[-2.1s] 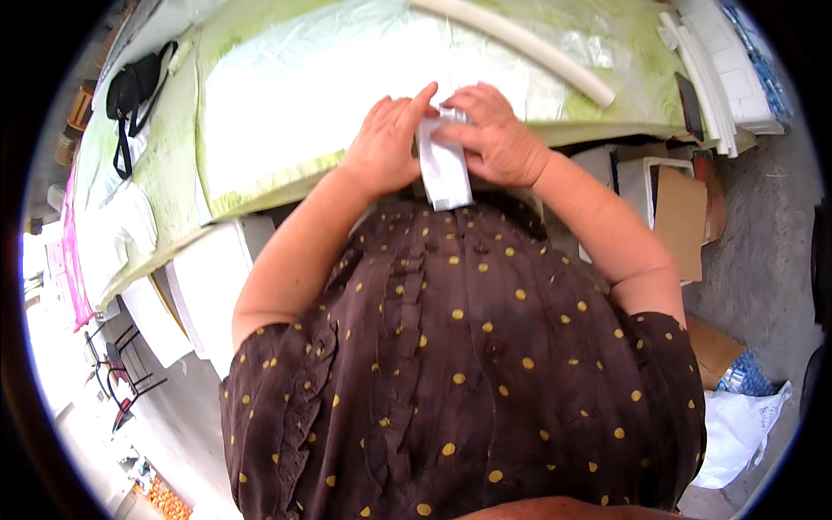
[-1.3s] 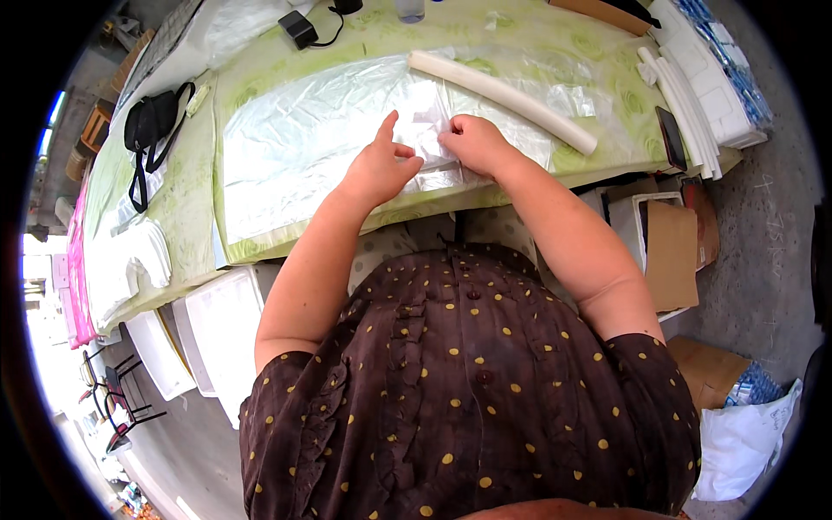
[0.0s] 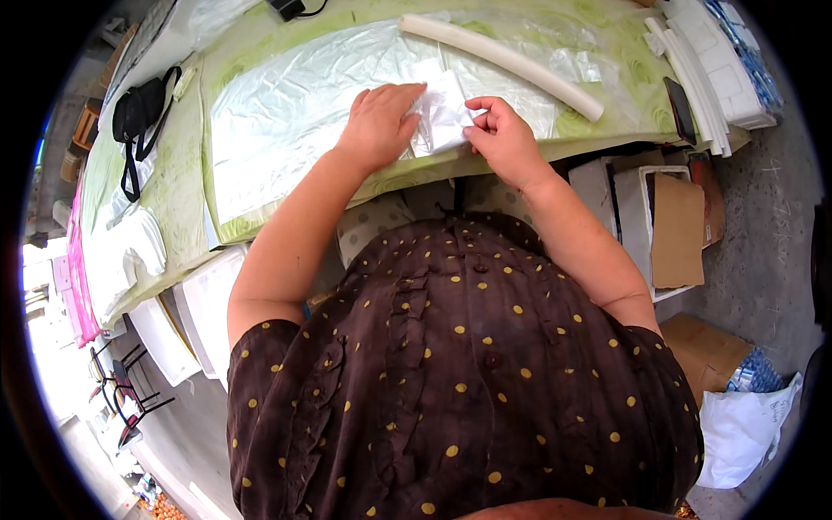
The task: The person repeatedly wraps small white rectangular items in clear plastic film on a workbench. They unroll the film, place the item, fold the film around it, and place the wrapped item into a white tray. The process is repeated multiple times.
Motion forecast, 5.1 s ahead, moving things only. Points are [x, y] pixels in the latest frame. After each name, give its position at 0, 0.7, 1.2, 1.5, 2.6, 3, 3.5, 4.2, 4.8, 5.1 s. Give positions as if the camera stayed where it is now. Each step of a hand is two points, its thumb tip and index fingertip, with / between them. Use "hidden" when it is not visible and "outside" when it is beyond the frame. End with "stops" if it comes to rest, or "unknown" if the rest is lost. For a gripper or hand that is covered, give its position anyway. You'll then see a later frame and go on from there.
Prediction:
small folded plastic film packet: [446, 114] [451, 107] [453, 109] [452, 114] [456, 125] [463, 168] [461, 158] [455, 165] [465, 126] [464, 120]
left hand: [412, 115]/[419, 83] [418, 102]/[419, 61] [420, 94]/[426, 60] [420, 98]/[425, 57] [458, 157]/[454, 99] [428, 169]/[473, 144] [427, 154]/[454, 130] [430, 160]/[453, 142] [441, 135]/[438, 129] [439, 129]/[436, 114]
right hand: [465, 131]/[468, 109] [470, 134]/[466, 101] [468, 135]/[462, 107] [465, 134]/[461, 110] [463, 130]/[465, 105] [487, 200]/[480, 171] [488, 186]/[472, 160] [464, 188]/[446, 159] [480, 148]/[490, 146] [480, 137]/[489, 138]

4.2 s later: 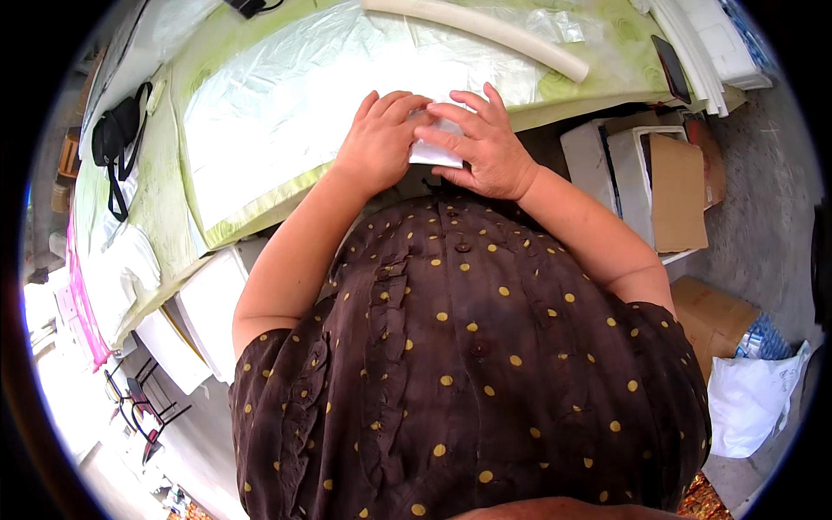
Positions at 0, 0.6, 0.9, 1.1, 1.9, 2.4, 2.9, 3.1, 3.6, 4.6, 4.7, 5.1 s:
small folded plastic film packet: [434, 140] [440, 98] [439, 92] [448, 92] [431, 150] [423, 179] [381, 194] [288, 236] [219, 352] [226, 352] [211, 334] [209, 296]
left hand: [408, 138]/[431, 117] [416, 111]/[414, 104] [414, 105]/[409, 89] [436, 110]/[441, 63] [419, 152]/[437, 151] [394, 166]/[401, 163] [360, 204]/[357, 196] [274, 252]/[268, 248] [214, 354]/[211, 350] [219, 352]/[218, 348] [205, 336]/[204, 331] [206, 291]/[204, 288]
right hand: [447, 163]/[423, 135] [459, 119]/[470, 116] [458, 108]/[468, 108] [459, 106]/[468, 104] [456, 145]/[443, 113] [436, 154]/[437, 140] [422, 158]/[417, 147] [424, 167]/[419, 159] [428, 173]/[421, 167] [433, 174]/[428, 167] stops

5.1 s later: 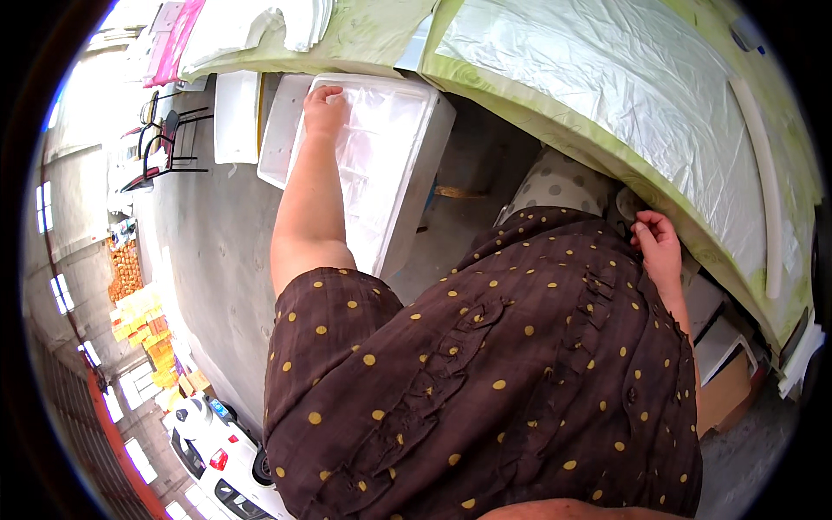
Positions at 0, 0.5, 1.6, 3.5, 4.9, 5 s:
white foam tube: [766, 182] [766, 182] [715, 174] [689, 150] stops
clear plastic film sheet: hidden hidden [660, 121] [660, 121] [710, 194] [706, 183]
left hand: [340, 95]/[339, 91] [323, 97]/[318, 92] [654, 148]/[669, 121] [654, 137]/[662, 115] [756, 217]/[750, 209] [758, 211]/[752, 204]
right hand: [638, 224]/[637, 214] [684, 247]/[691, 240] [696, 246]/[708, 222] [714, 257]/[735, 238] [733, 269]/[744, 261] [742, 238]/[753, 225]

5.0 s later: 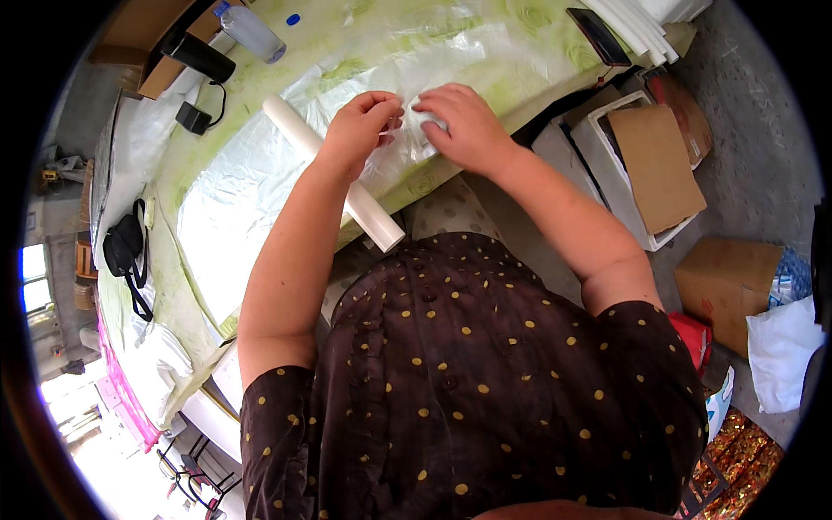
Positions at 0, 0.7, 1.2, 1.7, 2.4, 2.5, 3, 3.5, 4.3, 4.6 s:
white foam tube: [330, 170] [330, 170] [330, 170] [330, 170] [330, 169] [329, 170] [323, 169] [309, 194] [293, 200] [282, 212]
clear plastic film sheet: [394, 138] [390, 101] [337, 150] [340, 145] [355, 128] [353, 129] [354, 125] [352, 132] [305, 162] [299, 168]
left hand: [398, 100]/[398, 101] [360, 49]/[357, 48] [226, 210]/[218, 205] [309, 180]/[280, 149] [323, 191]/[309, 161] [323, 191]/[309, 163] [336, 177]/[328, 144] [320, 207]/[296, 173] [298, 242]/[289, 225] [256, 261]/[251, 251]
right hand: [430, 124]/[421, 104] [434, 77]/[419, 42] [444, 68]/[440, 46] [446, 72]/[437, 52] [374, 271]/[350, 253] [372, 271]/[348, 251] [361, 269]/[339, 245] [345, 127]/[343, 91] [308, 267]/[284, 257] [323, 290]/[308, 285]

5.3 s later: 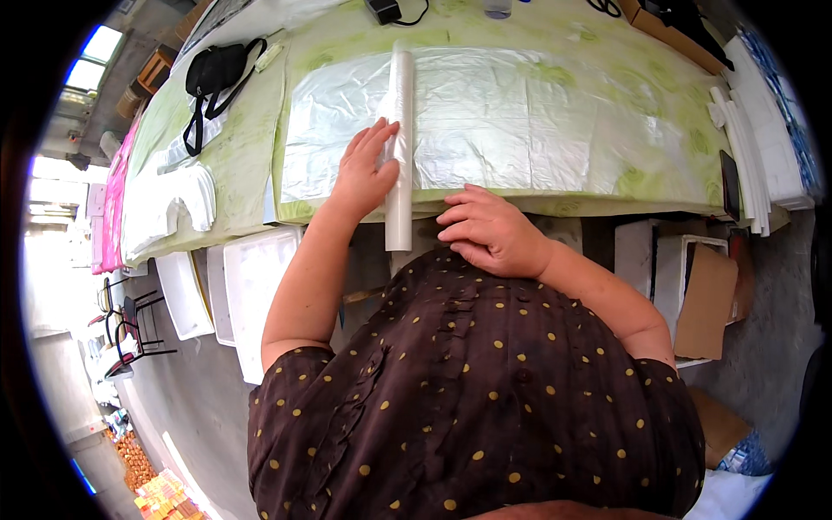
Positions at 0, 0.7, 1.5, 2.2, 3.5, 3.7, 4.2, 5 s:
white foam tube: [400, 146] [302, 129] [397, 126] [492, 163] [508, 165] [508, 165] [516, 180] [579, 285]
clear plastic film sheet: [400, 127] [307, 115] [389, 99] [485, 151] [497, 148] [497, 148] [485, 143] [485, 137]
left hand: [390, 163]/[395, 127] [346, 147]/[313, 118] [381, 107]/[403, 100] [469, 100]/[462, 65] [451, 62]/[443, 60] [446, 73]/[441, 57] [453, 72]/[446, 57] [454, 59]/[437, 35]
right hand: [459, 247]/[450, 239] [468, 239]/[460, 232] [432, 232]/[436, 162] [518, 246]/[519, 182] [543, 265]/[545, 198] [543, 265]/[544, 198] [547, 271]/[552, 201] [610, 365]/[614, 324]

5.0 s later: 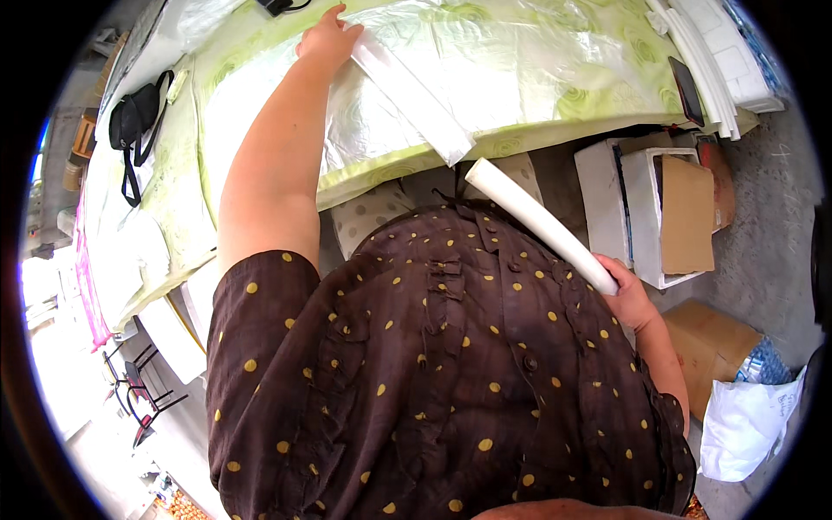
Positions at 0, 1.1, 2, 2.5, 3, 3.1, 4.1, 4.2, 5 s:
white foam tube: [543, 224] [488, 41] [520, 39] stops
clear plastic film sheet: [410, 95] [412, 99] [413, 120] [434, 123] [410, 101] [408, 98] [446, 110] stops
left hand: [357, 27]/[336, 8] [370, 145]/[388, 96] [357, 138]/[375, 87] [410, 162]/[420, 100] [367, 91]/[352, 67] [350, 86]/[336, 66] [406, 156]/[413, 103] [407, 156]/[414, 102] [433, 150]/[450, 127]
right hand: [598, 299]/[592, 256] [555, 97]/[549, 60] [491, 151]/[481, 143] [488, 161]/[466, 143] [503, 147]/[474, 132] [503, 147]/[475, 131] [495, 143]/[471, 126] [488, 143]/[467, 125] [487, 143]/[479, 115]

